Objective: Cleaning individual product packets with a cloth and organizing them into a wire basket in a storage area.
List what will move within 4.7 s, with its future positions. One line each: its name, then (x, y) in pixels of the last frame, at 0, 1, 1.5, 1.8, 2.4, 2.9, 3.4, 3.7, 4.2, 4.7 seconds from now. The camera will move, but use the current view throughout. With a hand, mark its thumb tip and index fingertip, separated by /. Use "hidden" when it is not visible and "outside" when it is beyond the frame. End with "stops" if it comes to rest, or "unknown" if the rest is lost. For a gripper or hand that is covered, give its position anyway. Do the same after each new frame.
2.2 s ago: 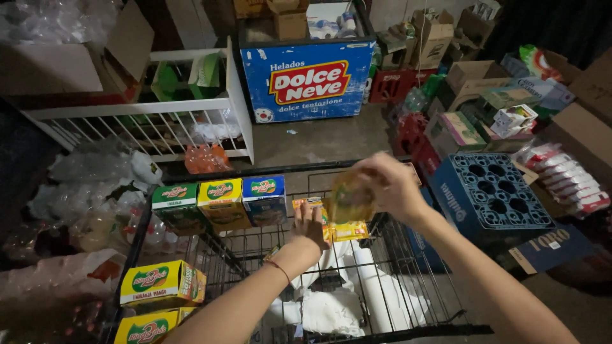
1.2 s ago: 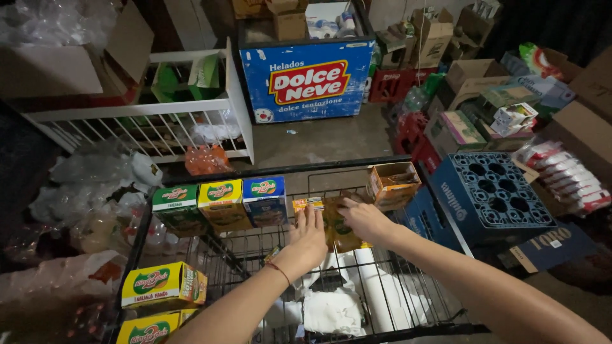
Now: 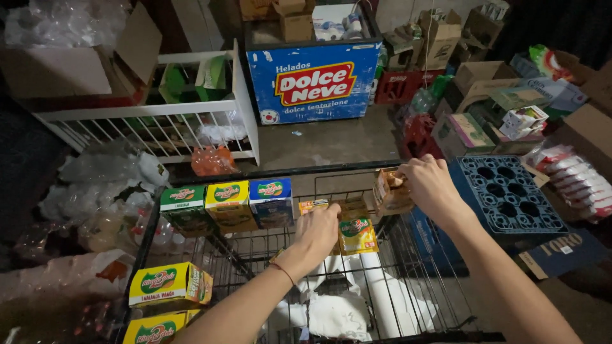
yellow drink powder packet: (394, 181) (346, 206) (331, 228) (325, 240) (326, 240) (328, 247) stops
left hand: (334, 222)/(337, 219) (355, 199)/(349, 178) (326, 224)/(329, 204) (321, 237)/(315, 206) (313, 233)/(313, 204) (318, 230)/(328, 216) (323, 239)/(328, 223) (327, 238)/(329, 226) stops
right hand: (410, 187)/(405, 178) (368, 189)/(359, 192) (401, 162)/(403, 160) (413, 180)/(409, 182) (413, 186)/(406, 177) (408, 177)/(405, 171) (400, 181)/(398, 176) (403, 186)/(395, 173) (405, 190)/(404, 185) (411, 179)/(398, 174)

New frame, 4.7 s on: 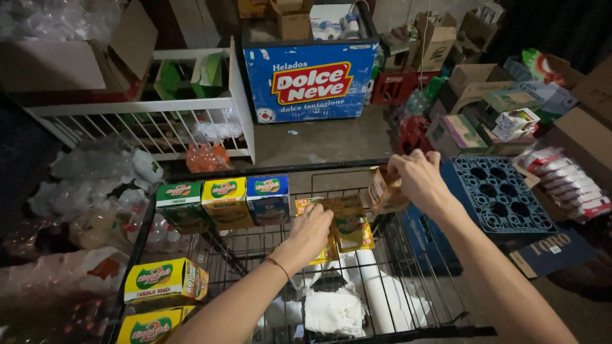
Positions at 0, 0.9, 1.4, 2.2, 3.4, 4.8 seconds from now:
yellow drink powder packet: (390, 176) (347, 198) (351, 222) (351, 225) (354, 229) (354, 229)
left hand: (325, 232)/(326, 225) (336, 198)/(339, 202) (326, 190)/(311, 174) (324, 240)/(320, 218) (329, 221)/(328, 218) (324, 199)/(336, 178)
right hand: (407, 178)/(394, 173) (363, 176)/(358, 177) (358, 215)/(344, 208) (368, 223)/(357, 212) (409, 186)/(405, 182) (368, 170)/(361, 164)

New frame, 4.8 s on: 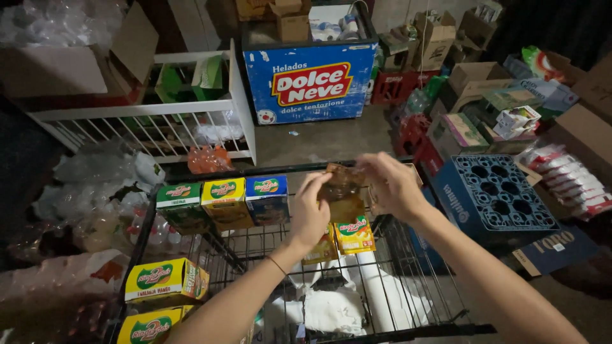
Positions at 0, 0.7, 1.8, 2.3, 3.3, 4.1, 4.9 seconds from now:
orange cardboard packet box: (409, 182) (386, 191) (385, 190) (386, 186) (396, 189) stops
yellow drink powder packet: (343, 191) (317, 226) (316, 234) stops
yellow drink powder packet: hidden hidden hidden hidden (382, 139) (351, 222) (350, 219)
left hand: (321, 198)/(333, 177) (313, 230)/(309, 205) (318, 239)/(309, 203) (322, 236)/(312, 200) (319, 228)/(312, 193) (322, 237)/(319, 212) (329, 221)/(320, 202)
right hand: (364, 168)/(357, 163) (368, 190)/(386, 183) (385, 206)/(392, 198) (401, 190)/(395, 176) (403, 146)/(394, 133) (358, 210)/(349, 208) (347, 186)/(340, 187)

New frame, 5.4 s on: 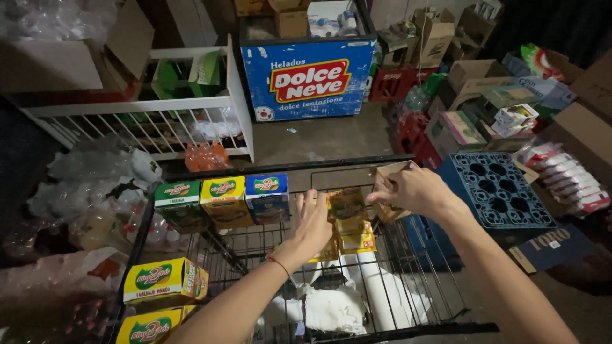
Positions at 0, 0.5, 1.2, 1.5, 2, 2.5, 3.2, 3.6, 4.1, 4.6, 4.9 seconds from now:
orange cardboard packet box: (393, 192) (395, 190) (398, 192) (400, 192) (399, 190) (396, 185) (391, 185) (408, 181) stops
yellow drink powder packet: hidden hidden hidden hidden hidden hidden hidden (399, 154) (345, 176) (341, 186) (347, 183)
left hand: (327, 224)/(325, 204) (335, 222)/(330, 205) (335, 222)/(332, 205) (338, 224)/(332, 208) (338, 225)/(333, 207) (338, 224)/(334, 208) (328, 228)/(336, 205) (343, 225)/(338, 206) (333, 185)/(336, 178) (330, 189)/(325, 167) (342, 183)/(338, 185)
right hand: (369, 200)/(406, 201) (389, 208)/(398, 206) (387, 231)/(397, 202) (382, 245)/(401, 217) (384, 239)/(409, 228) (389, 207)/(397, 196) (392, 173)/(403, 188) (406, 152)/(406, 148) (346, 196)/(346, 165) (351, 180)/(350, 169) (364, 169)/(363, 176)

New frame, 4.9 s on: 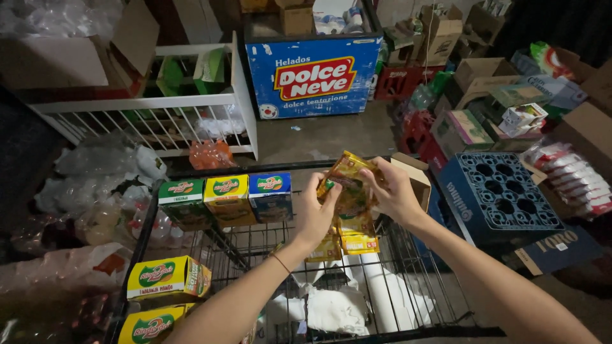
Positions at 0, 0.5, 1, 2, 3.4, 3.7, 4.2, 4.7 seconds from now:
orange cardboard packet box: (411, 183) (411, 183) (411, 183) (399, 186) (348, 180) (339, 175) (327, 146) (345, 163)
yellow drink powder packet: (348, 183) (351, 192) (346, 209) (323, 235) (329, 245) stops
yellow drink powder packet: hidden hidden hidden hidden hidden hidden (384, 171) (387, 196)
left hand: (343, 184)/(339, 185) (339, 193)/(331, 173) (330, 205)/(339, 195) (322, 215)/(328, 201) (330, 203)/(319, 166) (304, 187)/(303, 158) (289, 171)/(277, 155) (301, 173)/(307, 159)
right hand: (365, 170)/(364, 177) (360, 176)/(366, 167) (373, 181)/(375, 166) (378, 207)/(390, 210) (388, 161)/(344, 162) (379, 147)/(346, 158) (384, 162)/(384, 154) (370, 185)/(364, 166)

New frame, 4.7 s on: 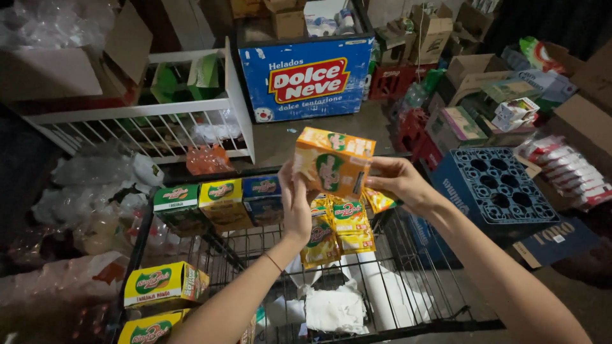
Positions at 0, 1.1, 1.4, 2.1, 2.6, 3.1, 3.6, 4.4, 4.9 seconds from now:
orange cardboard packet box: (333, 163) (403, 180) stops
white cleaning cloth: (335, 311) (335, 311) (335, 311) (335, 311) (335, 311) (335, 311) (335, 311) (322, 291) (357, 165)
yellow drink powder packet: (380, 195) (405, 168) (377, 176) (357, 185) (345, 205) (325, 224) (341, 205) (320, 190) (312, 173)
left hand: (294, 175)/(300, 161) (328, 184)/(327, 173) (346, 197)/(342, 185) (349, 198)/(332, 173) (346, 204)/(335, 178) (304, 175)/(324, 184) (334, 192)/(338, 206) (305, 177)/(306, 198) (294, 164)/(303, 172)
right hand: (363, 185)/(357, 166) (405, 153)/(403, 162) (379, 155)/(372, 151) (367, 164)/(360, 157) (362, 169)/(344, 156) (330, 202)/(321, 197) (347, 184)/(342, 170) (331, 290)/(322, 281) (361, 178)/(356, 162)

